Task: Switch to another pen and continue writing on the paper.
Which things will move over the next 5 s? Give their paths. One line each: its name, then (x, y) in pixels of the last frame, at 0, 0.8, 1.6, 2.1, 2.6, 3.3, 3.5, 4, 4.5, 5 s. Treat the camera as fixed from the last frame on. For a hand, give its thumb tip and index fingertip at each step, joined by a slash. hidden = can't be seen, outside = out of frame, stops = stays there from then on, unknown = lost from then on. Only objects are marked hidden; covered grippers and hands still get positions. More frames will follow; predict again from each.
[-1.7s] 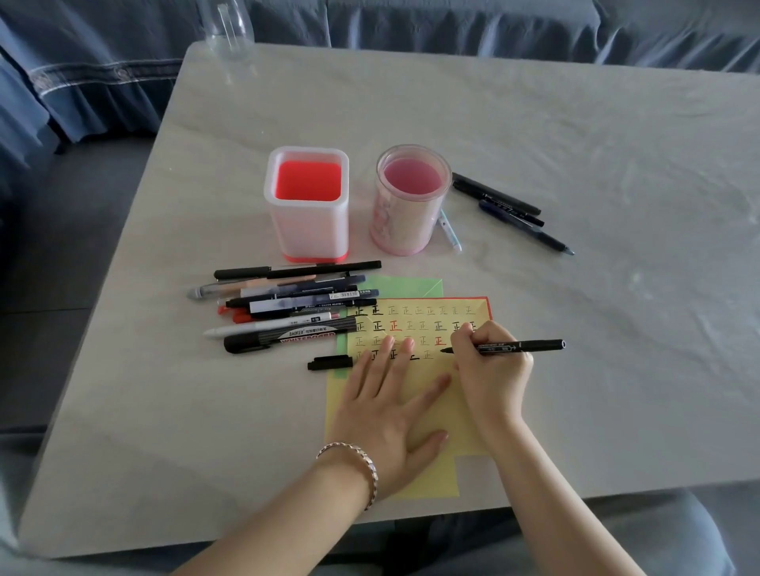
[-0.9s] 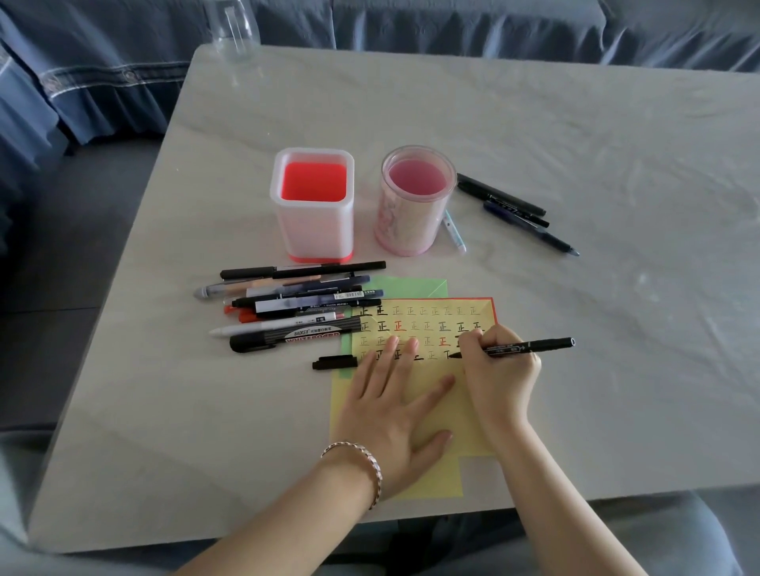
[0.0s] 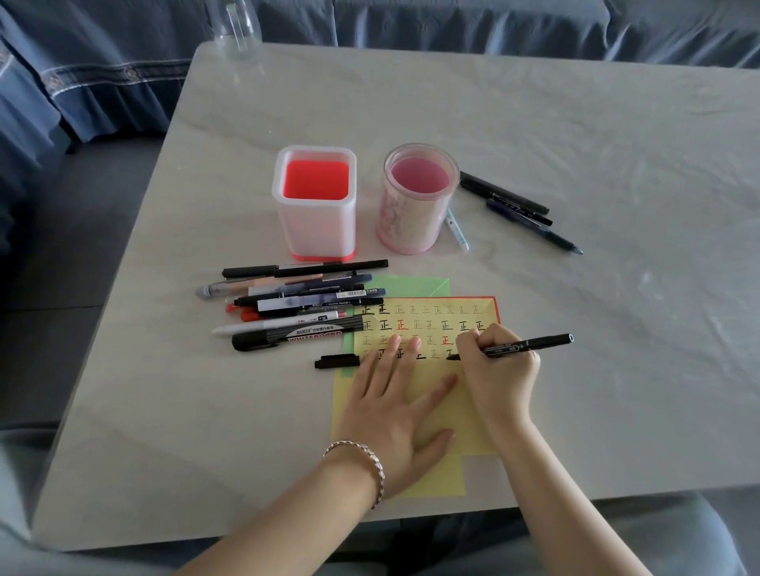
black twin-tip marker: (513, 347) (529, 347) (510, 368) (490, 375) (506, 350) (377, 281) (331, 271) (343, 278) (330, 271) (330, 271)
black marker cap: (337, 361) hidden (378, 378) (390, 386) hidden hidden hidden hidden hidden hidden
light blue pen: (456, 230) (456, 230) (456, 230) (456, 230) (456, 230) (456, 230) (456, 230) (497, 280) (469, 357) (469, 371)
left hand: (447, 426)/(445, 376) (369, 404)/(385, 360) (394, 378)/(402, 366) (414, 387)/(428, 378) (447, 363)/(436, 376) (346, 295)/(347, 300) (293, 285)/(294, 287) (323, 288)/(324, 273) (453, 372)/(448, 356) (445, 377)/(441, 380)
right hand: (469, 334)/(479, 361) (483, 312)/(490, 337) (501, 322)/(468, 365) (476, 333)/(465, 380) (467, 323)/(489, 365) (491, 247)/(473, 271) (459, 230)/(472, 225) (515, 308)/(510, 305) (476, 351)/(469, 351) (437, 345)/(453, 379)

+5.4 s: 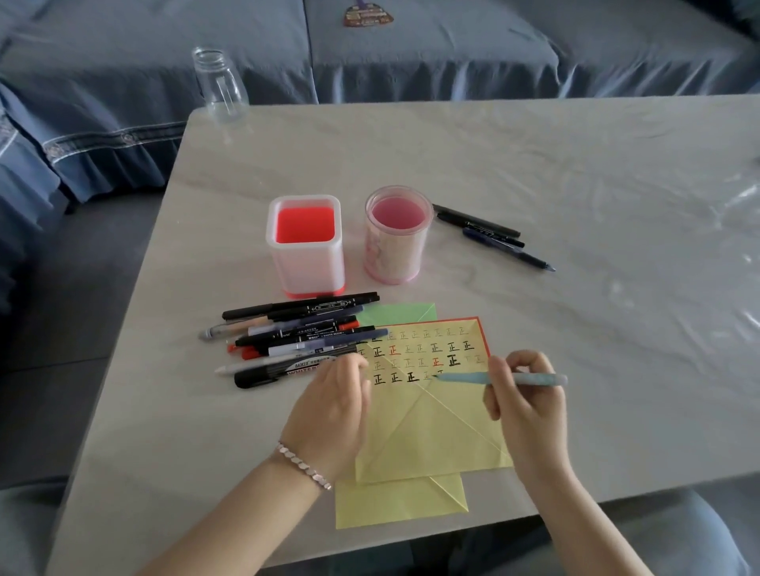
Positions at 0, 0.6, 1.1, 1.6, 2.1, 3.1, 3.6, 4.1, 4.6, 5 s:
light blue pen: (501, 379) (540, 379) (517, 360) (510, 364) (506, 361) (519, 361) (516, 381) (533, 384) (531, 395) (476, 389)
clear pen cap: hidden (331, 403) (331, 403) (331, 403) (331, 403) (331, 403) (331, 403) (331, 403) (331, 403) (354, 400)
left hand: (369, 378)/(368, 369) (447, 427)/(446, 392) (452, 439)/(450, 398) (456, 437)/(449, 398) (455, 436)/(449, 398) (455, 435)/(449, 397) (453, 437)/(448, 397) (452, 436)/(448, 395) (416, 409)/(419, 384) (343, 416)/(342, 402)
right hand: (494, 355)/(502, 373) (505, 356)/(507, 372) (466, 333)/(480, 365) (473, 344)/(481, 374) (463, 334)/(478, 372) (482, 339)/(487, 364) (470, 366)/(484, 383) (488, 374)/(500, 387) (476, 377)/(486, 379) (434, 373)/(431, 380)

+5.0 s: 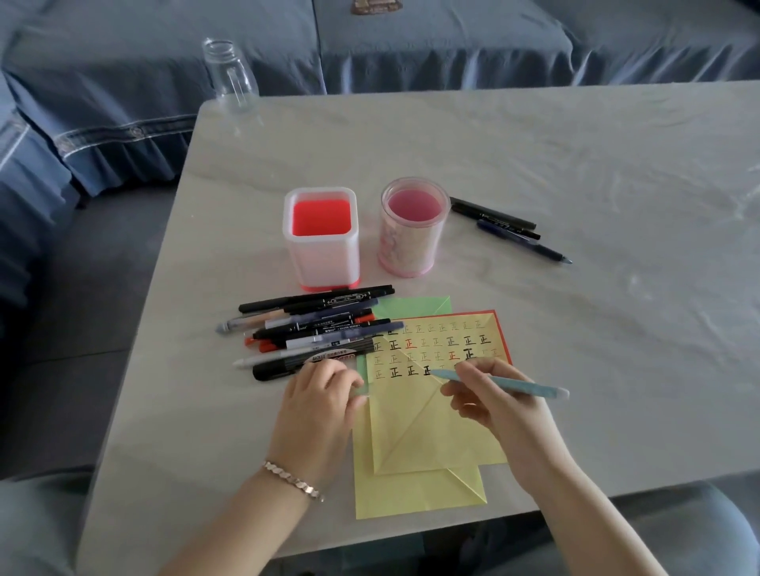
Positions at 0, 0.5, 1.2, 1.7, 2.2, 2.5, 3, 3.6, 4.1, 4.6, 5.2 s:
light blue pen: (500, 382) (520, 388) (521, 385) outside outside hidden hidden hidden hidden hidden hidden
clear pen cap: (375, 393) (406, 389) (459, 394) (745, 398) hidden hidden hidden hidden hidden hidden hidden
dark blue retractable pen: (524, 241) (524, 241) (524, 241) (524, 241) (524, 241) (524, 241) (524, 241) (520, 246) (557, 294) (549, 350) (551, 372)
left hand: (360, 409)/(360, 394) (422, 393)/(413, 390) (487, 396)/(498, 383) outside outside (640, 430)/(639, 438) (445, 356)/(449, 329) (450, 386)/(445, 356) (449, 381)/(445, 350) stops
right hand: (453, 366)/(451, 374) (481, 373)/(485, 394) (505, 359)/(512, 387) outside outside outside (545, 300)/(541, 310) (540, 257)/(535, 248) (563, 329)/(561, 314) (551, 321)/(512, 309) (550, 313)/(519, 350)

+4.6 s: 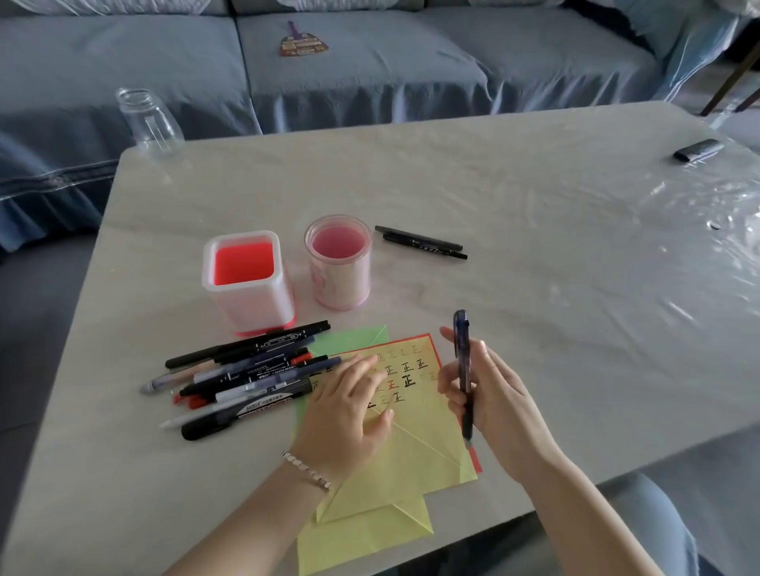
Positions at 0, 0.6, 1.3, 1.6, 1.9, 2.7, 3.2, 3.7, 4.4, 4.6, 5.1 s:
dark blue retractable pen: (464, 374) (465, 396) (507, 370) (526, 379) (492, 377) (475, 375) (477, 373) (479, 372) (474, 374) (479, 373) (513, 349)
left hand: (388, 409)/(383, 379) (388, 409)/(382, 381) (385, 410)/(377, 385) (402, 429)/(379, 384) (404, 441)/(416, 411) stops
right hand: (465, 345)/(431, 336) (462, 337)/(439, 376) (526, 328)/(468, 362) (467, 365)/(483, 369) (437, 348)/(431, 365) (426, 364)/(430, 390) (428, 363)/(434, 391) (429, 368)/(438, 393) (425, 371)/(433, 394) (430, 371)/(441, 396) (494, 343)/(477, 359)

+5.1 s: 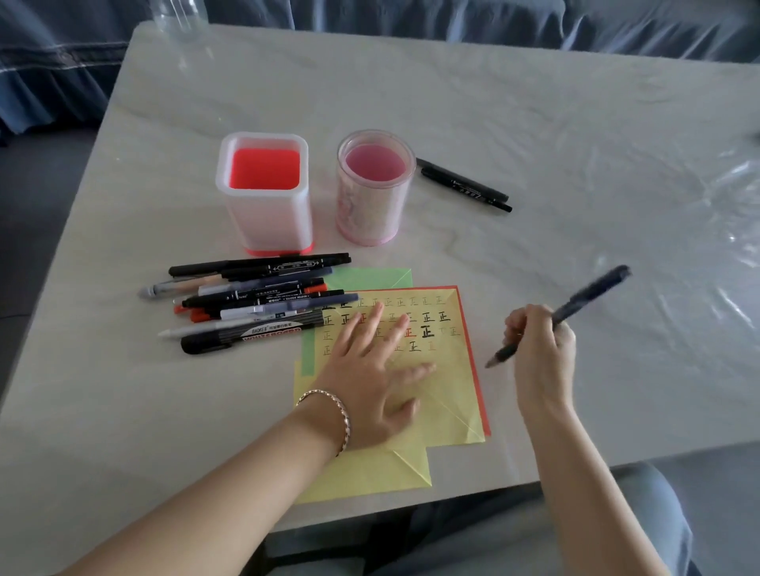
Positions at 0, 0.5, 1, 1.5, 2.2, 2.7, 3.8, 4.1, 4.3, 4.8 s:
dark blue retractable pen: (560, 315) (514, 340) (518, 358) (512, 364) (465, 243) (293, 278) (259, 278) stops
black twin-tip marker: (467, 191) (467, 191) (467, 191) (467, 191) (467, 191) (467, 191) (486, 308) (493, 328) (487, 356) (546, 339)
left hand: (415, 398)/(429, 368) (414, 399)/(429, 368) (414, 399)/(429, 368) (413, 397)/(428, 368) (346, 312)/(339, 266) (263, 300)/(275, 268) (434, 323)/(443, 301) (447, 345)/(445, 354) (447, 369)/(445, 382) (428, 381)/(403, 373)
right hand: (533, 305)/(512, 320) (512, 324)/(495, 300) (525, 302)/(486, 316) (513, 306)/(477, 327) (475, 240)/(469, 237) (419, 233)/(413, 224) (488, 299)/(490, 299) (442, 296)/(460, 336) (434, 330)/(466, 368) (513, 307)/(496, 315)

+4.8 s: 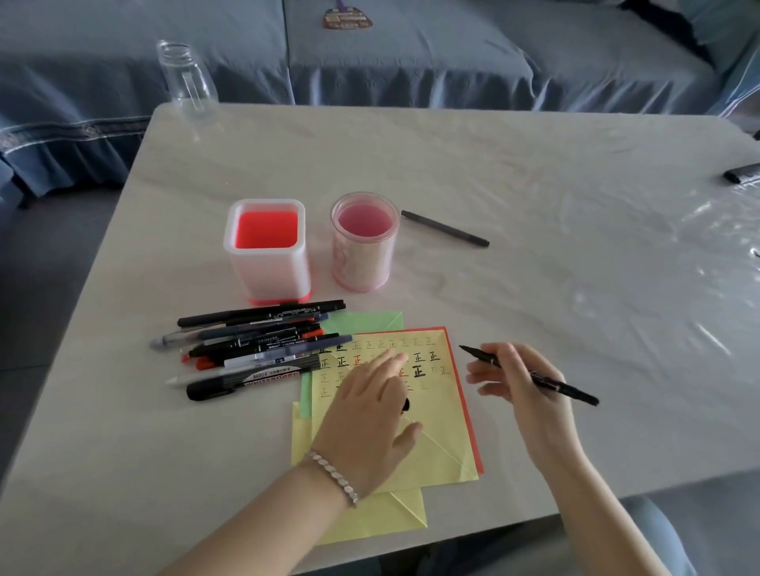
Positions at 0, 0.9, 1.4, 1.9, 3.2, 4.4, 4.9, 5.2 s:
black twin-tip marker: (531, 375) (499, 377) (498, 378) (503, 378) (511, 379) (446, 386) (448, 349) (450, 328)
black marker cap: (405, 405) (411, 415) (411, 415) (411, 415) (411, 415) (324, 409) (380, 360) (392, 358)
left hand: (419, 420)/(396, 413) (432, 430)/(402, 412) (432, 431)/(401, 416) (432, 431)/(401, 419) (434, 430)/(402, 422) (354, 420)/(353, 398) (410, 366)/(419, 370) (419, 338)/(416, 365)
right hand: (494, 347)/(478, 354) (461, 353)/(468, 386) (463, 354)/(469, 387) (463, 359)/(476, 389) (472, 363)/(482, 391) (445, 350)/(422, 386) (443, 320)/(430, 354) (433, 310)/(432, 337)

